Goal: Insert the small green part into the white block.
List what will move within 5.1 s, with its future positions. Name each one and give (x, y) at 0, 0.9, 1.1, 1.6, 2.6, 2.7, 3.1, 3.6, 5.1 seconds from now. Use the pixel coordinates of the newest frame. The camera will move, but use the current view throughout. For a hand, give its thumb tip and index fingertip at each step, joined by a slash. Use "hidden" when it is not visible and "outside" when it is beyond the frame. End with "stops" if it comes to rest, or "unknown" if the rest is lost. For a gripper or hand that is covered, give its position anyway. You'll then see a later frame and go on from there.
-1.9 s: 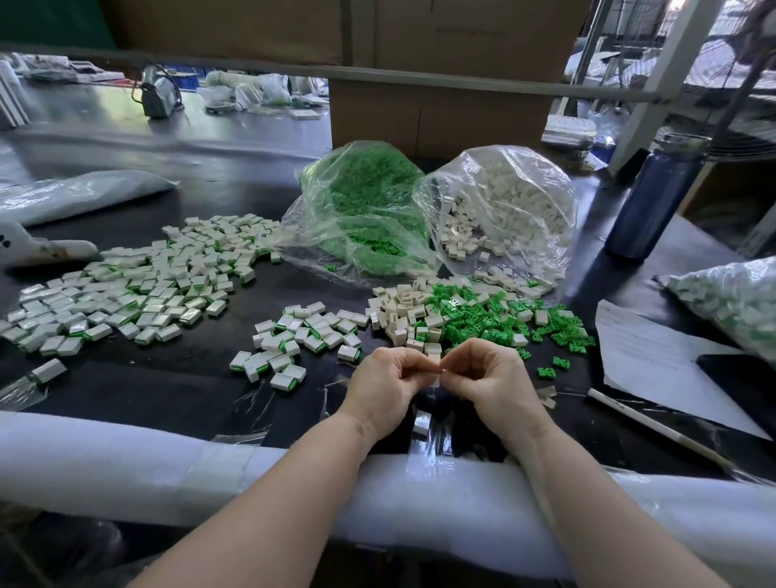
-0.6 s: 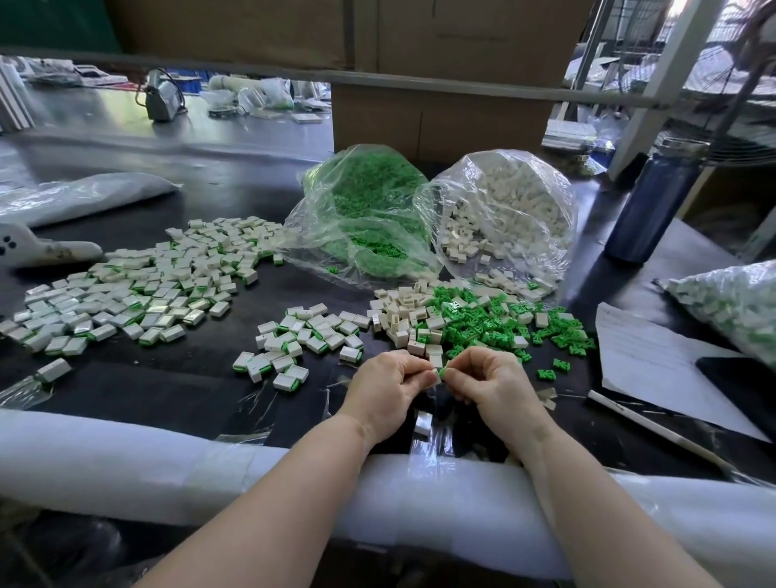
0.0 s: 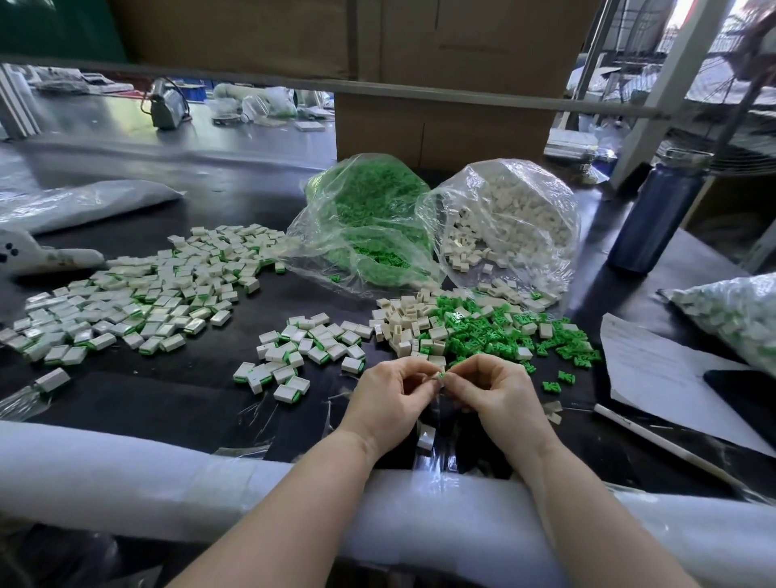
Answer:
white block: (436, 378) hidden hidden hidden (435, 381) (437, 382) hidden hidden (360, 353)
left hand: (439, 378)/(444, 372) (451, 391)/(460, 382) (453, 393)/(462, 384) (452, 397)/(459, 396) (445, 383)/(444, 381) (446, 386)/(446, 381) (377, 348)/(387, 328) (394, 362)/(375, 326) (432, 378)/(444, 364)
right hand: (439, 378)/(443, 381) (436, 380)/(421, 383) (434, 381)/(424, 380) (438, 384)/(423, 382) (440, 381)/(445, 381) (441, 381)/(445, 384) (489, 357)/(490, 362) (500, 370)/(502, 348) (456, 379)/(452, 372)

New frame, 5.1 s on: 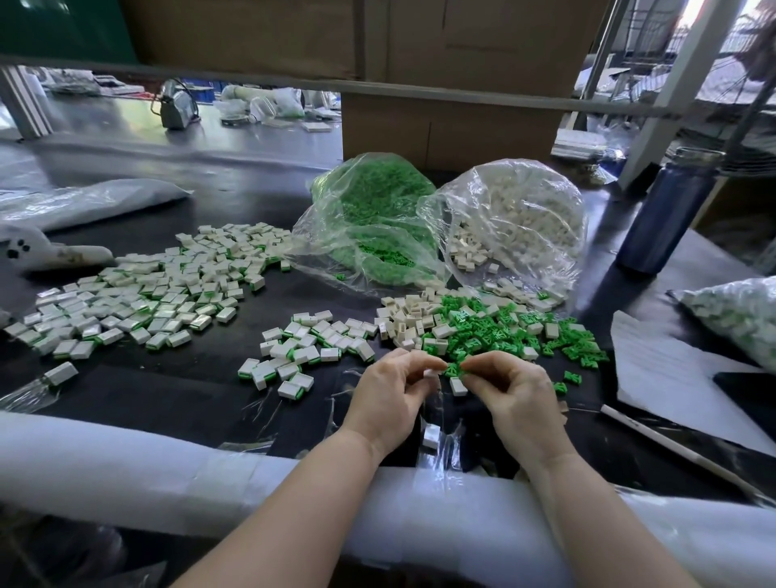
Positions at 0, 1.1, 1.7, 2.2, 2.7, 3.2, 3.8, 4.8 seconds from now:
white block: (430, 372) (447, 387) (447, 398) (449, 388) (444, 377) (446, 393) (441, 384) hidden
left hand: (436, 376)/(449, 363) (445, 380)/(452, 375) (448, 390)/(453, 385) (447, 380)/(456, 373) (446, 373)/(448, 368) (448, 388)/(451, 388) (445, 385)/(452, 382) (456, 397)/(466, 391)
right hand: (461, 377)/(457, 370) (449, 386)/(453, 379) (448, 400)/(456, 392) (448, 387)/(455, 381) (451, 378)/(450, 376) (443, 386)/(448, 394) (443, 385)/(448, 388) (444, 382)/(430, 391)

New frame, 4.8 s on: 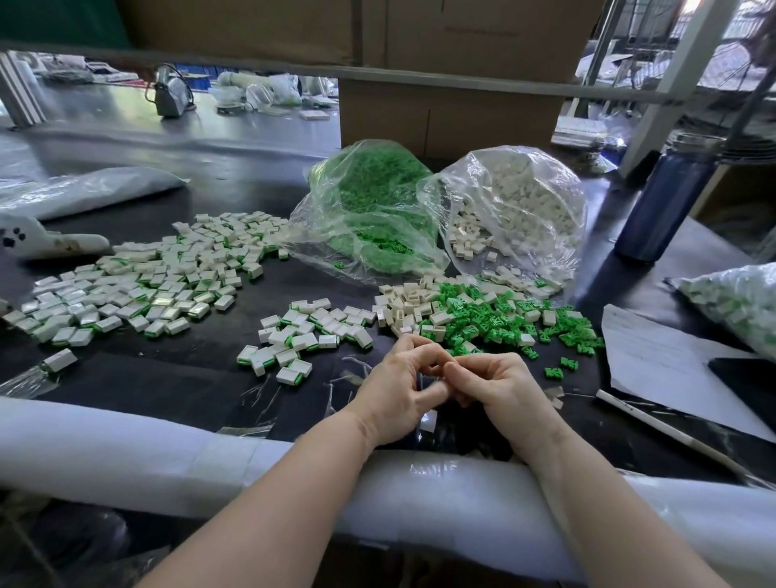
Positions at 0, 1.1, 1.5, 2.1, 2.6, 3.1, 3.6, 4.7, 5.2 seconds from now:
white block: hidden hidden hidden hidden (443, 367) (401, 355) (362, 344) stops
small green part: (553, 373) (553, 373) (553, 373) (553, 373) (553, 373) (526, 372) (502, 370) (451, 359) (449, 371)
left hand: (453, 382)/(462, 376) (455, 387)/(460, 382) (455, 387)/(460, 381) (455, 381)/(459, 377) (454, 372)/(450, 370) (384, 339)/(397, 327) (432, 360)/(437, 336) (447, 369)/(452, 356) (445, 372)/(448, 366)
right hand: (441, 367)/(427, 376) (439, 370)/(429, 379) (438, 368)/(430, 381) (438, 360)/(428, 376) (443, 362)/(448, 366) (542, 367)/(550, 346) (515, 365)/(507, 353) (455, 362)/(454, 353) (447, 373)/(450, 374)

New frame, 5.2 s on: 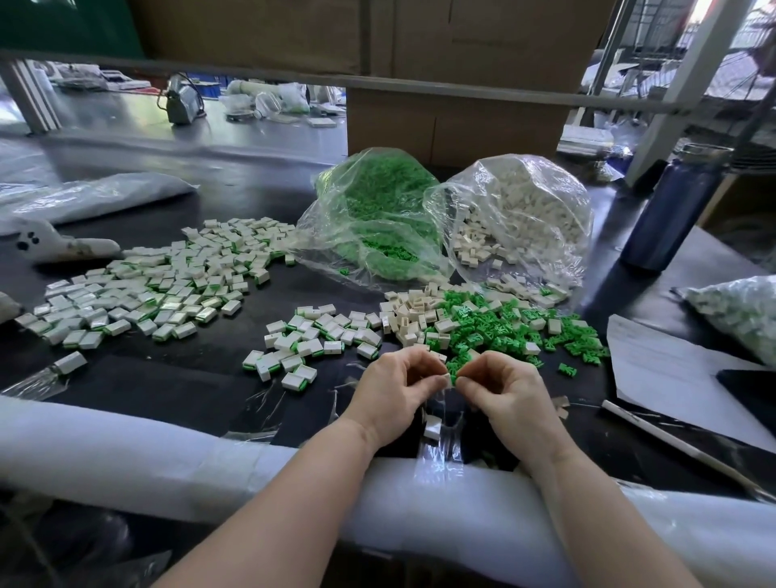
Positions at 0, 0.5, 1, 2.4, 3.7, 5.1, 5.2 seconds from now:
left hand: (450, 380)/(452, 374) (447, 384)/(456, 380) (451, 386)/(457, 382) (450, 379)/(452, 372) (451, 386)/(453, 375) (455, 393)/(466, 388) (456, 394)/(465, 390)
right hand: (452, 381)/(454, 382) (447, 386)/(456, 377) (445, 387)/(453, 380) (450, 375)/(454, 388) (451, 379)/(454, 389) (442, 377)/(430, 384) (443, 377)/(431, 385)

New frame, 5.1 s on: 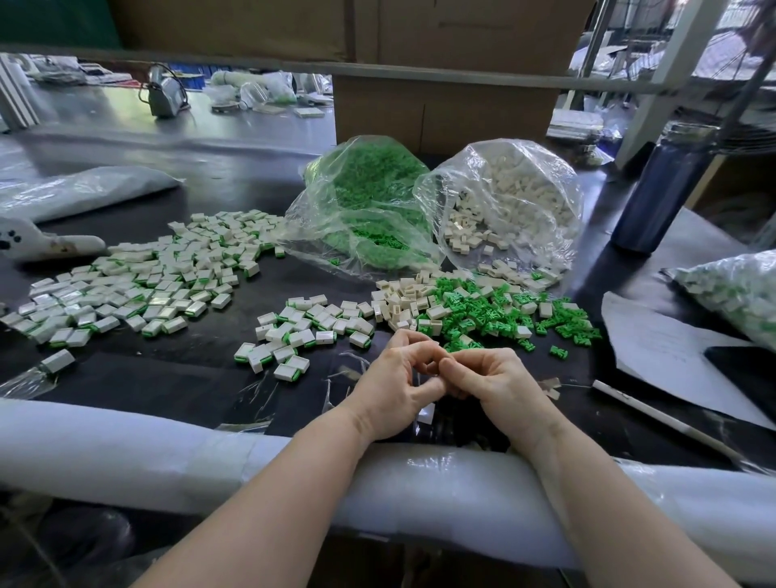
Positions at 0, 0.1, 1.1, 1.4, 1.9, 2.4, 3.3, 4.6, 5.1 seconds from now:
white block: hidden hidden (439, 366) (437, 364) hidden hidden (353, 339) stops
white block: (429, 345) (429, 345) (429, 345) (429, 345) (429, 345) (429, 345) (429, 356) (424, 355) (435, 366)
small green part: (559, 352) (559, 352) (559, 352) (559, 352) hidden hidden hidden hidden (446, 364)
left hand: (447, 378)/(457, 372) (448, 379)/(457, 375) (447, 368)/(452, 363) (446, 367)/(446, 367) (413, 342)/(420, 330) (390, 343)/(372, 321) (424, 353)/(428, 328) (433, 357)/(442, 352) (444, 370)/(444, 361)
right hand: (434, 362)/(422, 369) (435, 363)/(423, 370) (446, 345)/(426, 358) (441, 361)/(444, 364) (511, 345)/(516, 331) (524, 355)/(528, 344) (514, 357)/(504, 351) (455, 359)/(455, 359) (445, 366)/(447, 366)

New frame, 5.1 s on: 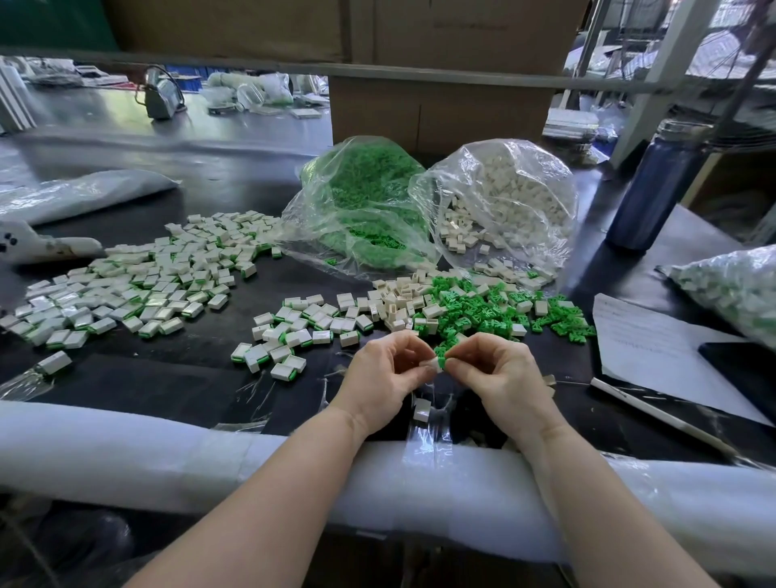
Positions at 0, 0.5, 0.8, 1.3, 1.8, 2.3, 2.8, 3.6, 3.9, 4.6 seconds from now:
white block: (430, 364) (434, 373) (435, 380) (433, 365) (436, 365) (435, 371) (435, 374) (435, 365) (437, 370) (440, 364)
right hand: (441, 364)/(443, 364) (438, 371)/(443, 360) (435, 381)/(442, 371) (442, 359)/(445, 358) (441, 362)/(444, 372) (439, 366)/(444, 376) (439, 371)/(443, 378) (441, 360)/(444, 372) stops

